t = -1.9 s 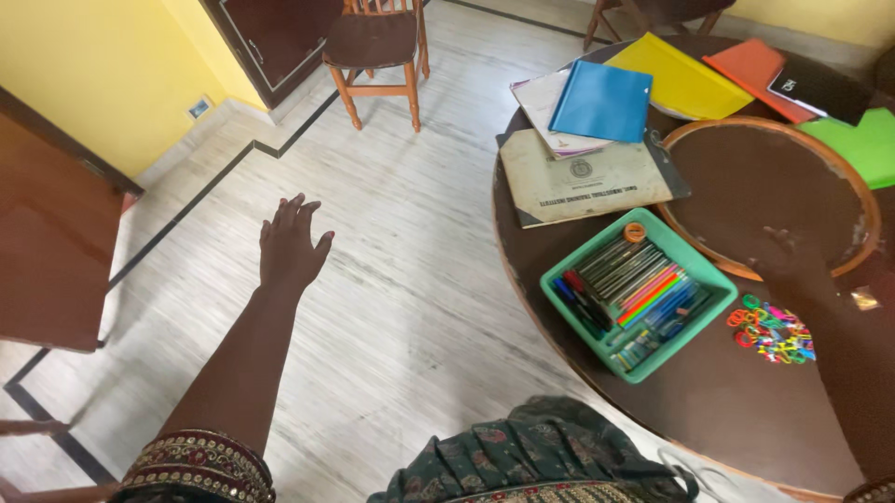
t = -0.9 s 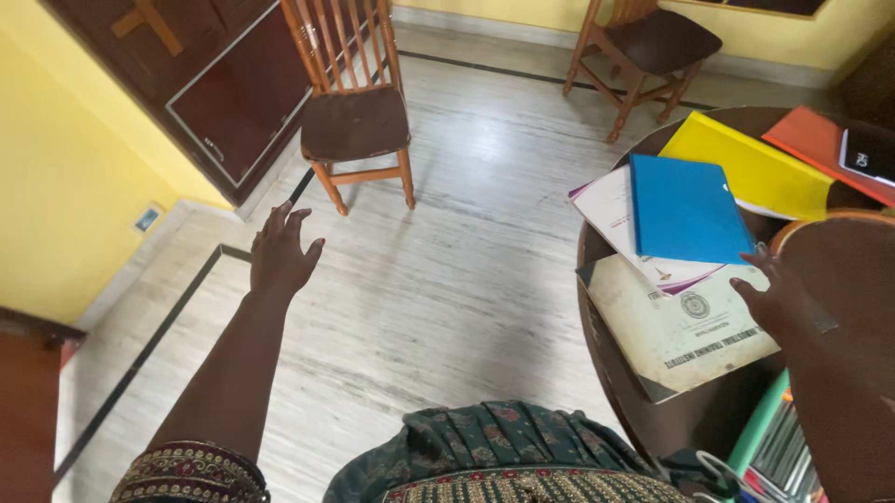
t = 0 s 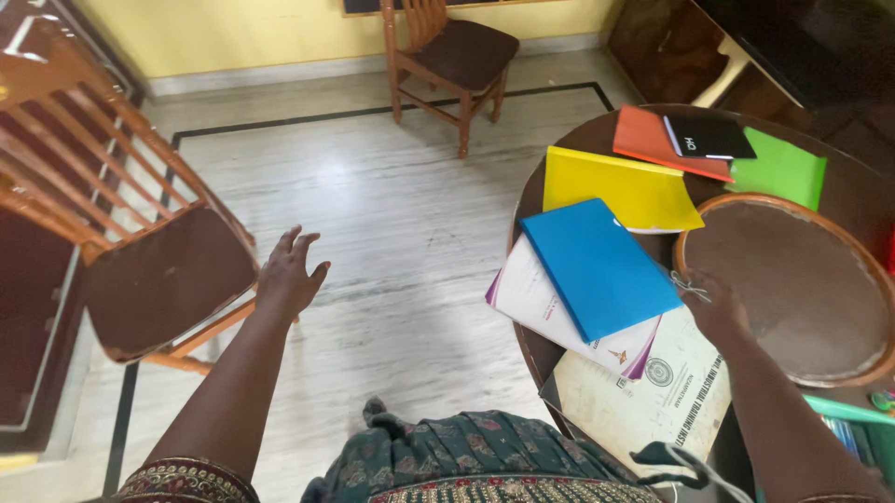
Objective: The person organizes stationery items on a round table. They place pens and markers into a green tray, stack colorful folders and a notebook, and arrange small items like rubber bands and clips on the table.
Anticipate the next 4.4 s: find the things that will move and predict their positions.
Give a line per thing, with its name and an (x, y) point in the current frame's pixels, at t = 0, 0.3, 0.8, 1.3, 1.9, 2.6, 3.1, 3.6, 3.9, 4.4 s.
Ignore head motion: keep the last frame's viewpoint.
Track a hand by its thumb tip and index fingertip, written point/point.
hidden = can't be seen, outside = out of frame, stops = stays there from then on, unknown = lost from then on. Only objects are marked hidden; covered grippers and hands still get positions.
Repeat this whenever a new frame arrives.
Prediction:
blue plastic folder: (598, 268) (598, 268) (598, 268) (598, 268) (622, 243) (629, 220) (625, 151) (657, 140) stops
white nursing home file: (552, 305) (552, 305) (552, 305) (552, 305) (580, 305) (624, 268) (613, 217) (628, 193) stops
beige drawing file: (650, 384) (650, 384) (650, 384) (650, 384) (650, 384) (650, 384) (686, 348) (677, 333) (664, 335) (655, 321)
yellow plastic folder: (620, 190) (620, 190) (620, 190) (620, 190) (620, 190) (620, 190) (692, 185) (699, 175) stops
left hand: (329, 264)/(314, 234) (381, 205)/(377, 180) (483, 162)/(490, 144) (582, 176)/(596, 164) (634, 210)/(657, 204) (639, 198)/(648, 201) (630, 158)/(649, 142) (667, 258)/(698, 235) (650, 255)/(655, 241) (607, 248)/(605, 240)
right hand: (682, 294)/(687, 274) (669, 307)/(681, 289) (660, 350)/(678, 347) (659, 342)/(671, 347) (607, 336)/(618, 360) (633, 264)/(629, 273) (632, 352)/(637, 357) (642, 410)/(657, 433) (649, 415)/(653, 430) (686, 409)/(687, 418)

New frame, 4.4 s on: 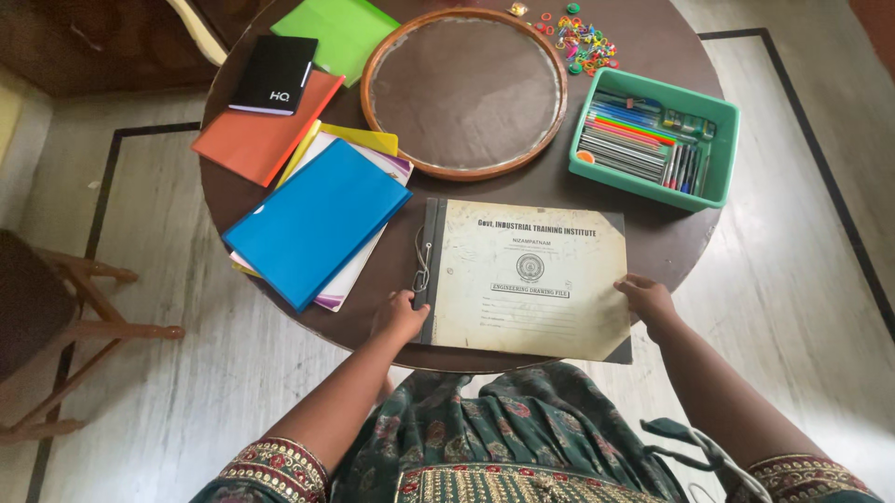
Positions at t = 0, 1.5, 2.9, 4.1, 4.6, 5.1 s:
blue plastic folder: (317, 222) (386, 173) (384, 208) (345, 167) (337, 175) (337, 175)
white nursing home file: (350, 251) (350, 251) (296, 69) (534, 292) (494, 280) (486, 283)
beige drawing file: (523, 279) (411, 275) stops
left hand: (427, 308)/(410, 300) (403, 236)/(406, 211) (268, 175)/(220, 149) (301, 212)/(294, 207) (415, 324)/(416, 268) (414, 315)/(410, 266)
right hand: (619, 284)/(620, 280) (560, 294)/(557, 282) (539, 265)/(532, 254) (616, 303)/(622, 288) (583, 295)/(591, 279) (576, 299)/(593, 269)

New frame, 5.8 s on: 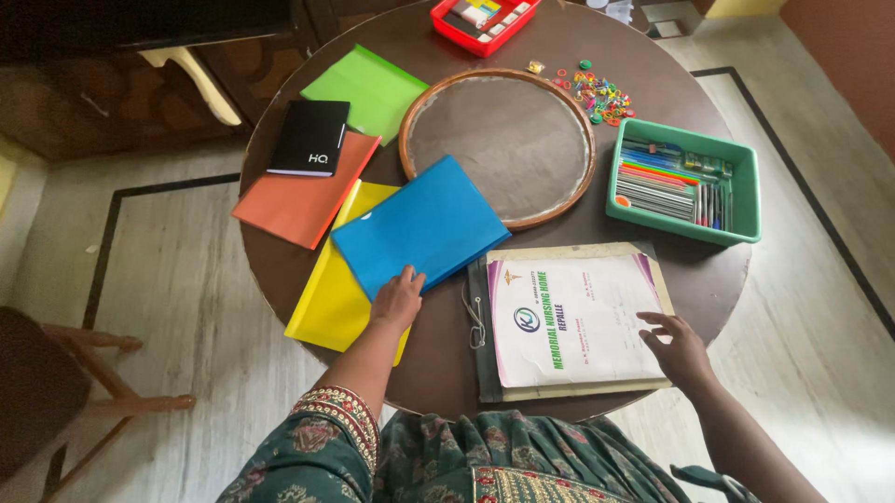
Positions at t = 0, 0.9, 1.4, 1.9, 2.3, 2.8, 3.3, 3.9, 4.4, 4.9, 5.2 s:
blue plastic folder: (420, 231) (548, 308) (537, 307) (538, 308) (538, 311) (537, 311) (550, 305) stops
yellow plastic folder: (340, 279) (340, 279) (340, 279) (340, 279) (340, 279) (340, 279) (360, 246) (370, 250) (385, 182) (553, 282) (552, 301)
left hand: (420, 297)/(420, 274) (505, 355)/(506, 337) (460, 342)/(446, 302) (463, 345)/(447, 309) (464, 349)/(450, 308) (463, 346)/(451, 306) (336, 294)/(312, 278) (322, 291)/(309, 287) (322, 199)/(309, 181) (445, 212)/(451, 206) (455, 301)/(451, 284)
right hand: (641, 333)/(640, 316) (628, 339)/(633, 318) (620, 331)/(617, 309) (619, 334)/(621, 316) (621, 327)/(621, 318) (623, 329)/(622, 326) (668, 320)/(667, 309) (649, 306)/(646, 297) (645, 280)/(640, 267) (658, 275)/(648, 263) (641, 299)/(644, 294)

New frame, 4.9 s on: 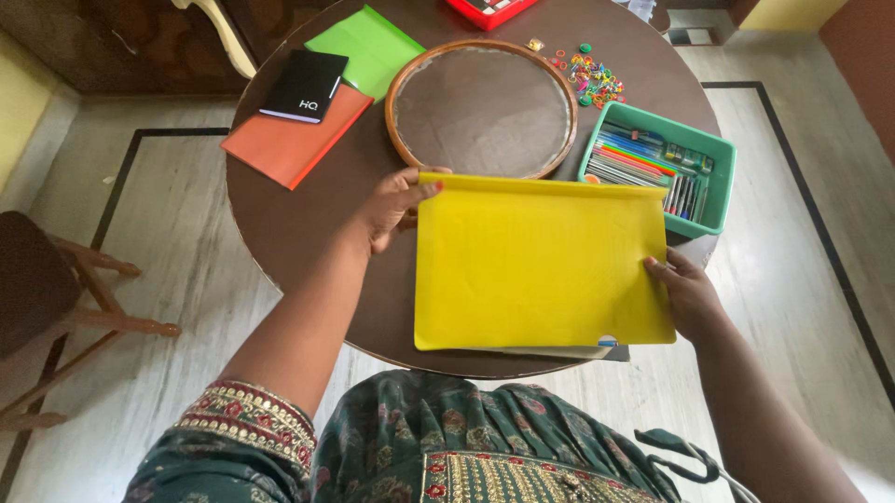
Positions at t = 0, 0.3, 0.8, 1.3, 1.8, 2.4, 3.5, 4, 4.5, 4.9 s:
yellow plastic folder: (541, 264) (543, 283) (529, 286) (526, 290) (515, 290) stops
orange plastic folder: (289, 142) (289, 142) (289, 142) (289, 142) (289, 142) (257, 152) (288, 175) (300, 177) (413, 283) (538, 363)
black HQ notebook: (303, 85) (303, 85) (303, 85) (303, 85) (303, 85) (303, 85) (284, 111) (298, 116) (293, 148) (303, 98)
left hand: (437, 188)/(444, 183) (448, 280)/(444, 263) (441, 283)/(432, 267) (437, 283)/(419, 263) (324, 234)/(317, 223) (265, 206)/(265, 196) (249, 162)/(263, 136) (263, 167)/(277, 144) (296, 200)/(299, 176) (404, 273)/(415, 256)
right hand: (652, 259)/(644, 248) (634, 283)/(638, 278) (618, 297)/(624, 288) (617, 297)/(638, 280) (610, 282)/(613, 271) (482, 264)/(483, 253) (317, 235)/(340, 232) (341, 226)/(352, 228) (459, 369)/(473, 360) (548, 433)/(554, 422)

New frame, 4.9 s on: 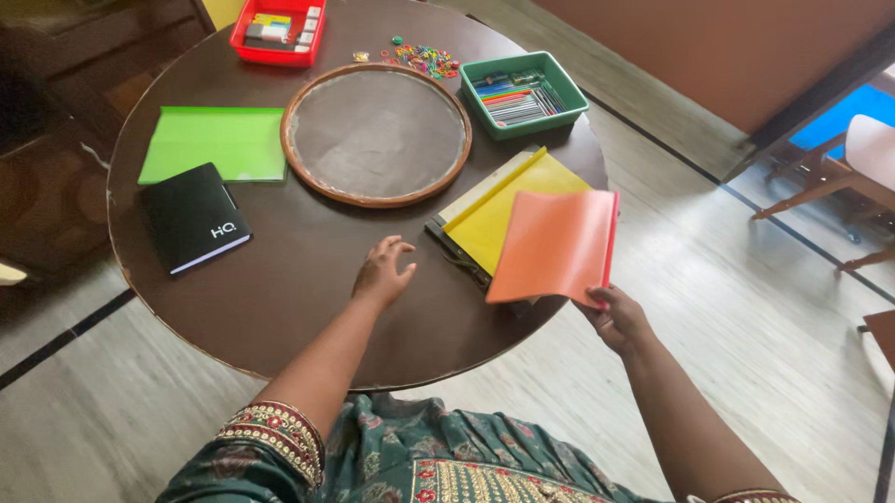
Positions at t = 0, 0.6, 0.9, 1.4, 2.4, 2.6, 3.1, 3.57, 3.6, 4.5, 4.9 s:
orange plastic folder: (555, 247) (536, 228) (527, 218) (513, 224) (509, 220) (509, 221) (498, 230) stops
left hand: (414, 267)/(410, 249) (422, 269)/(420, 257) (421, 268)/(417, 257) (435, 280)/(418, 267) (459, 281)/(426, 262) (459, 281)/(427, 261) (436, 274)/(403, 249) (290, 327)/(246, 311) (276, 334)/(230, 319) outside outside
right hand: (594, 288)/(589, 281) (545, 277)/(539, 278) (540, 270)/(537, 277) (577, 210)/(576, 205) (566, 212)/(562, 201) (567, 214)/(563, 204) (564, 196)/(561, 184) (499, 199)/(491, 185) (491, 200)/(484, 187) (320, 269)/(317, 255) (189, 307)/(188, 289)

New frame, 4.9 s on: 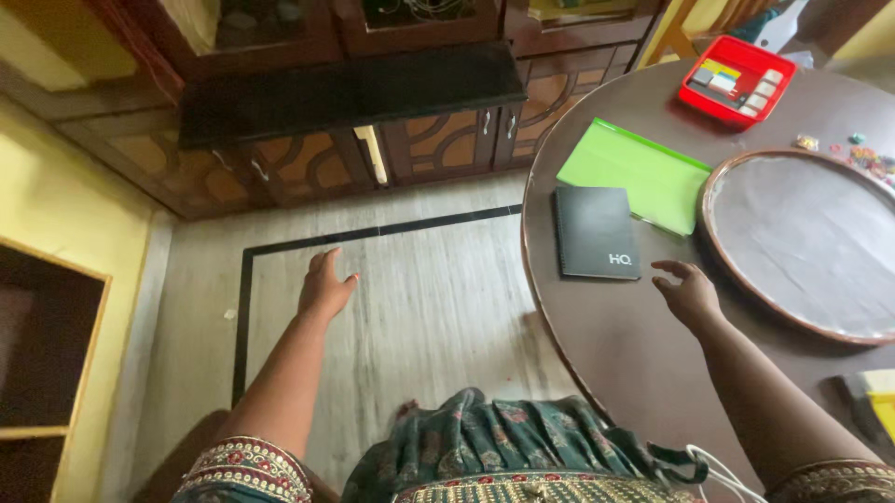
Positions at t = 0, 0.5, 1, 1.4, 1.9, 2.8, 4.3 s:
green plastic folder: (636, 173) (636, 173) (636, 173) (636, 173) (654, 182) (785, 93) outside
black HQ notebook: (597, 232) (597, 232) (618, 184) (612, 208) (608, 224) (601, 233) (601, 233)
left hand: (357, 273)/(337, 245) (398, 213)/(390, 188) (553, 115)/(560, 99) (623, 124)/(636, 112) (630, 125)/(648, 110) (709, 62)/(726, 57) outside
right hand: (654, 278)/(656, 263) (648, 304)/(653, 294) (610, 206)/(624, 188) (614, 208)/(627, 202) (594, 210)/(615, 204) (643, 299)/(662, 300) outside

